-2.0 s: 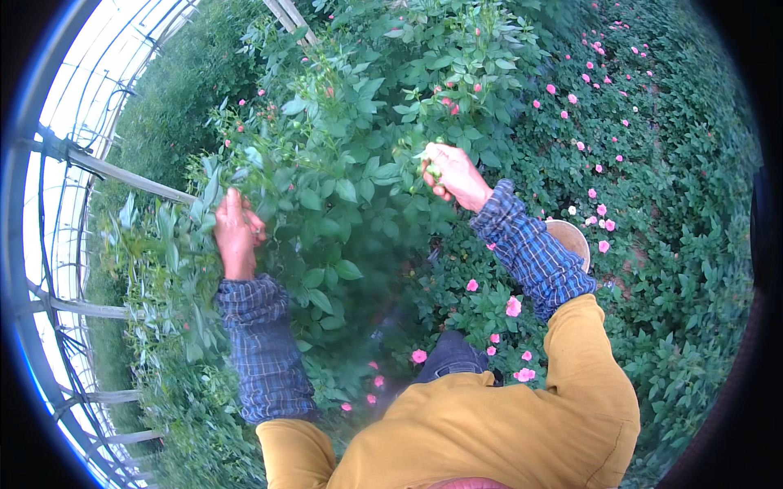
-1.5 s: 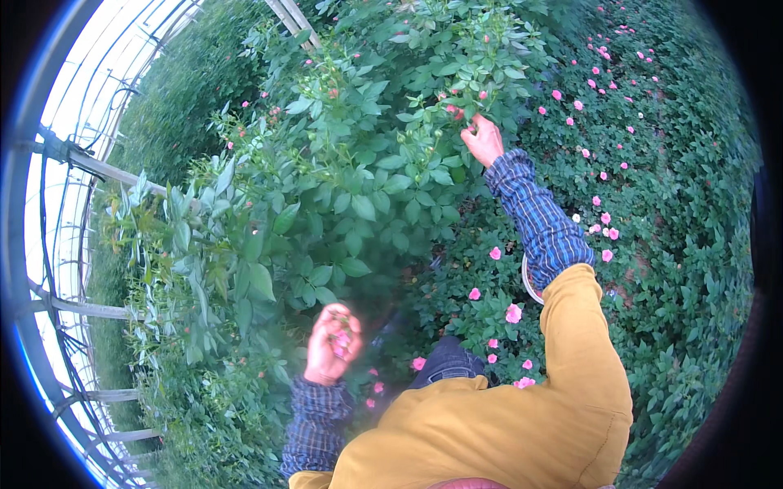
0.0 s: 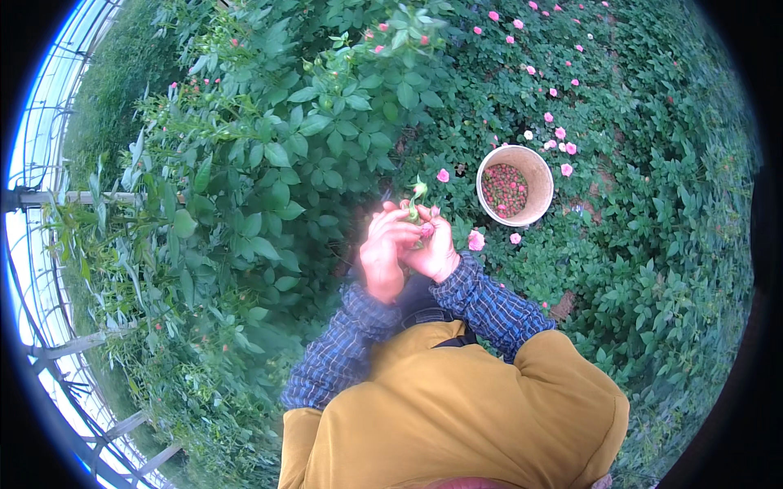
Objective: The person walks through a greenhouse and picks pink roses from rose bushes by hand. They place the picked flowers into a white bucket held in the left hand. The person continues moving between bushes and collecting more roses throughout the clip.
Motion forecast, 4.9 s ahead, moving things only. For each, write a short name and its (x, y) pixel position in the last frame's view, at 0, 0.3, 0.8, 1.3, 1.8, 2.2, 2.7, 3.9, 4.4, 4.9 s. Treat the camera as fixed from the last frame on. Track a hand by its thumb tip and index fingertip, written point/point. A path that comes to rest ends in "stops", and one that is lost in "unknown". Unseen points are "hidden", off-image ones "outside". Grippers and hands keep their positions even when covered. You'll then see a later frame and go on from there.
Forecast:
handful of pink rosebuds: (420, 227) (438, 235) (525, 194) hidden hidden hidden hidden hidden hidden hidden
left hand: (391, 236)/(415, 238) (419, 221)/(442, 217) (331, 275)/(352, 276) (340, 297)/(352, 310) (332, 330)/(345, 337) (336, 332)/(348, 335) (322, 328)/(336, 328) (289, 376)/(295, 375) (330, 403)/(334, 399) (332, 393)/(333, 386)
right hand: (427, 205)/(409, 204) (443, 209)/(427, 204) (562, 184)/(543, 189) (465, 122)/(451, 130) (245, 38)/(243, 36) (263, 26)/(256, 20) (283, 17)/(277, 11) (234, 433)/(234, 428) (156, 307)/(144, 296) (160, 299)/(157, 290)

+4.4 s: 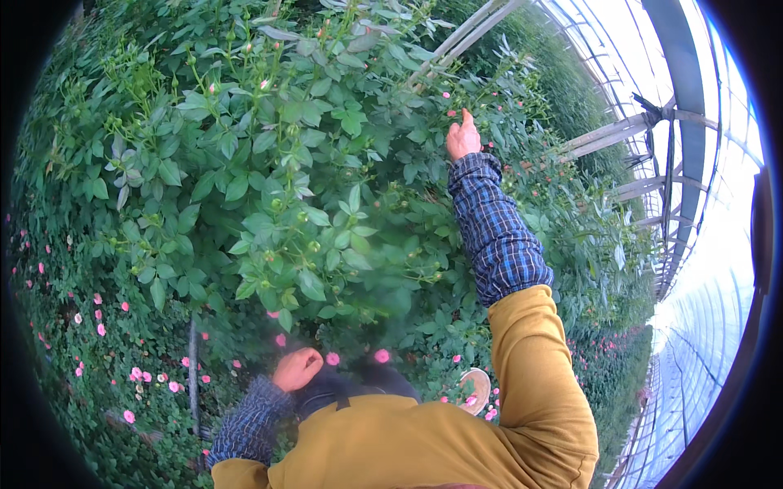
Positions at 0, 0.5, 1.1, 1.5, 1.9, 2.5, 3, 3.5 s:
handful of pink rosebuds: hidden hidden hidden hidden hidden hidden (427, 152) (457, 226)
left hand: (323, 364)/(320, 361) (359, 366)/(355, 359) (395, 341)/(393, 329) (382, 286)/(375, 268) (341, 284)/(321, 253) (349, 290)/(327, 258) (357, 292)/(334, 261) (345, 276)/(317, 249)
right hand: (456, 123)/(465, 107) (452, 125)/(459, 124) (442, 151)/(443, 134) (449, 136)/(451, 132) (451, 121)/(449, 107) (448, 121)/(452, 119) (437, 126)/(432, 133) (456, 212)/(453, 214)

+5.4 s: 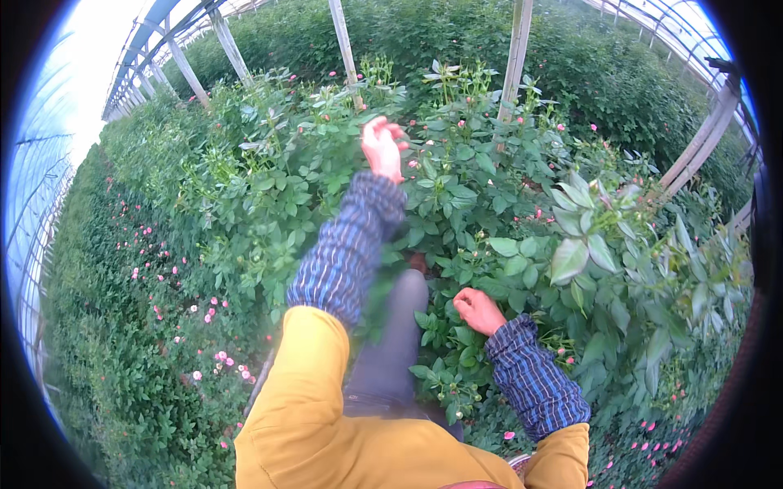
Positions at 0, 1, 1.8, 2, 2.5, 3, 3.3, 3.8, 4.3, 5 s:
leafy rose branch: (587, 232) (587, 232) (587, 232) (587, 232) (587, 232) (587, 232) (587, 232) (587, 232) (587, 232) (616, 230)
left hand: (382, 128)/(381, 117) (297, 118)/(290, 109) (378, 79)/(374, 69) (353, 80)/(353, 73) (363, 88)/(367, 73) (376, 91)/(374, 83) (378, 97)/(374, 90) (429, 89)/(433, 88) (474, 101)/(472, 91) (437, 65)/(440, 81)
right hand: (455, 304)/(455, 304) (433, 322)/(434, 320) (434, 319)/(432, 317) (436, 320)/(434, 318) (434, 322)/(429, 323) (455, 310)/(445, 315) (457, 315)/(448, 320) (449, 321)/(440, 325) (453, 327)/(443, 327) (571, 264)/(573, 248)

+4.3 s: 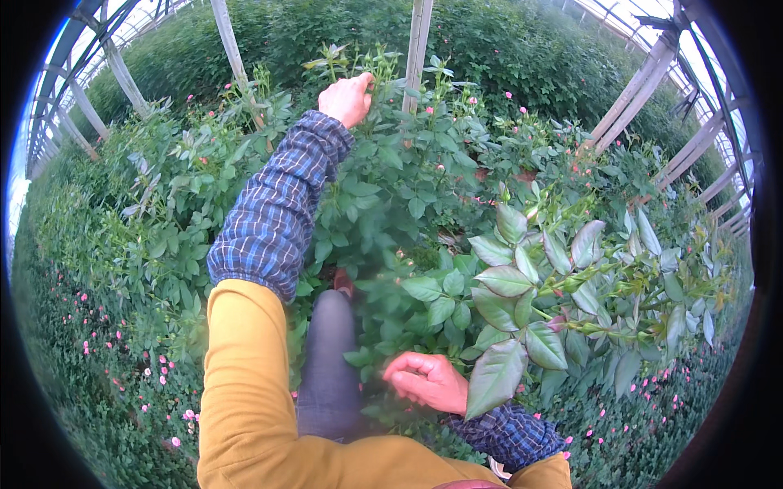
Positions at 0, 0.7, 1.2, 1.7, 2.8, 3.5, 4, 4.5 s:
handful of pink rosebuds: hidden (513, 310) (534, 303) (528, 301) (524, 308) (527, 307) (529, 295) (531, 180)
handful of pink rosebuds: (314, 99) (315, 89) (310, 120) hidden hidden (350, 107) hidden hidden
leafy rose branch: (538, 293) (579, 253) (589, 260) (585, 256) (584, 267) (597, 266) (602, 264) (601, 196)
left hand: (371, 95)/(368, 84) (317, 64)/(323, 83) (309, 106)/(317, 104) (348, 130)/(342, 121) (318, 132)/(319, 145) (327, 91)/(339, 85) (420, 112)/(417, 100) (436, 108)/(435, 99)
right hand: (393, 376)/(383, 376) (517, 279)/(515, 255) (541, 272)/(543, 253) (538, 274)/(536, 262) (532, 282)/(528, 273) (536, 278)/(531, 260) (540, 267)/(546, 246) (541, 164)/(552, 162)

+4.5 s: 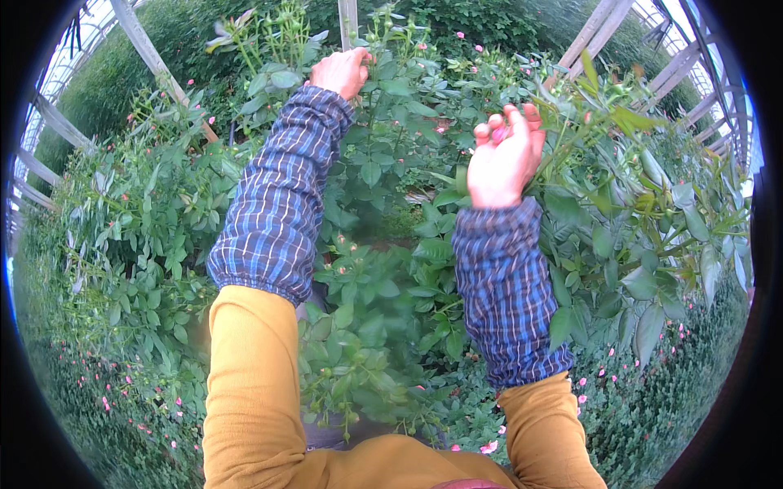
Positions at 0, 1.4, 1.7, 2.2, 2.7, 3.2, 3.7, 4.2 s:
handful of pink rosebuds: (499, 133) hidden (467, 86) hidden hidden hidden hidden hidden
handful of pink rosebuds: hidden hidden hidden (260, 189) (255, 323) (241, 329) (248, 322) (256, 312)
leafy rose branch: (593, 147) (608, 135) stops
left hand: (369, 64)/(366, 54) (352, 104)/(349, 96) (322, 71)/(326, 88) (242, 178)/(258, 168) (249, 302)/(258, 317) (233, 304)/(239, 319) (238, 299)/(245, 313) (249, 288)/(256, 303)
right hand: (510, 112)/(523, 106) (400, 81)/(407, 86) (469, 61)/(463, 61) (508, 90)/(519, 73) (514, 78)/(515, 74) (491, 85)/(488, 93) (457, 108)/(460, 120) (474, 89)/(476, 81)

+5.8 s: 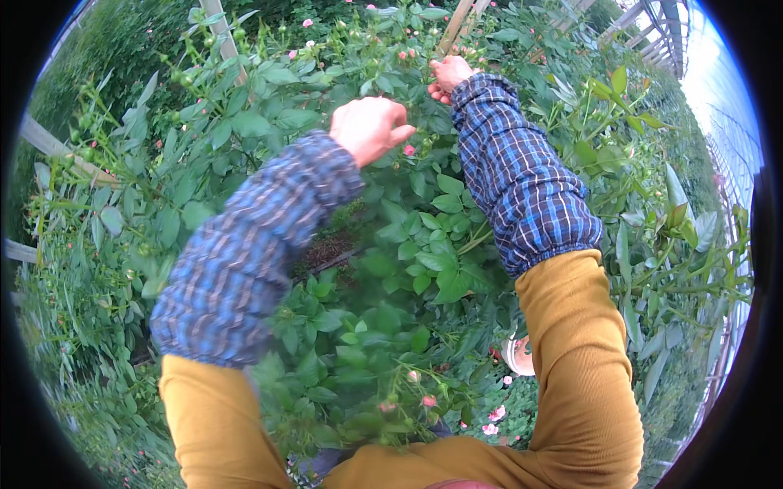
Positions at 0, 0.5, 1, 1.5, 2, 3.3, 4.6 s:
left hand: (405, 137)/(393, 131) (425, 171)/(417, 159) (441, 199)/(429, 182) (409, 195)/(405, 189) (304, 188)/(308, 195) (309, 367)/(316, 358) (96, 244)/(91, 242)
right hand: (429, 60)/(430, 78) (413, 76)/(418, 87) (401, 89)/(413, 92) (407, 82)/(422, 98) (383, 25)/(386, 31) (282, 334)/(282, 330) (352, 322)/(353, 327)

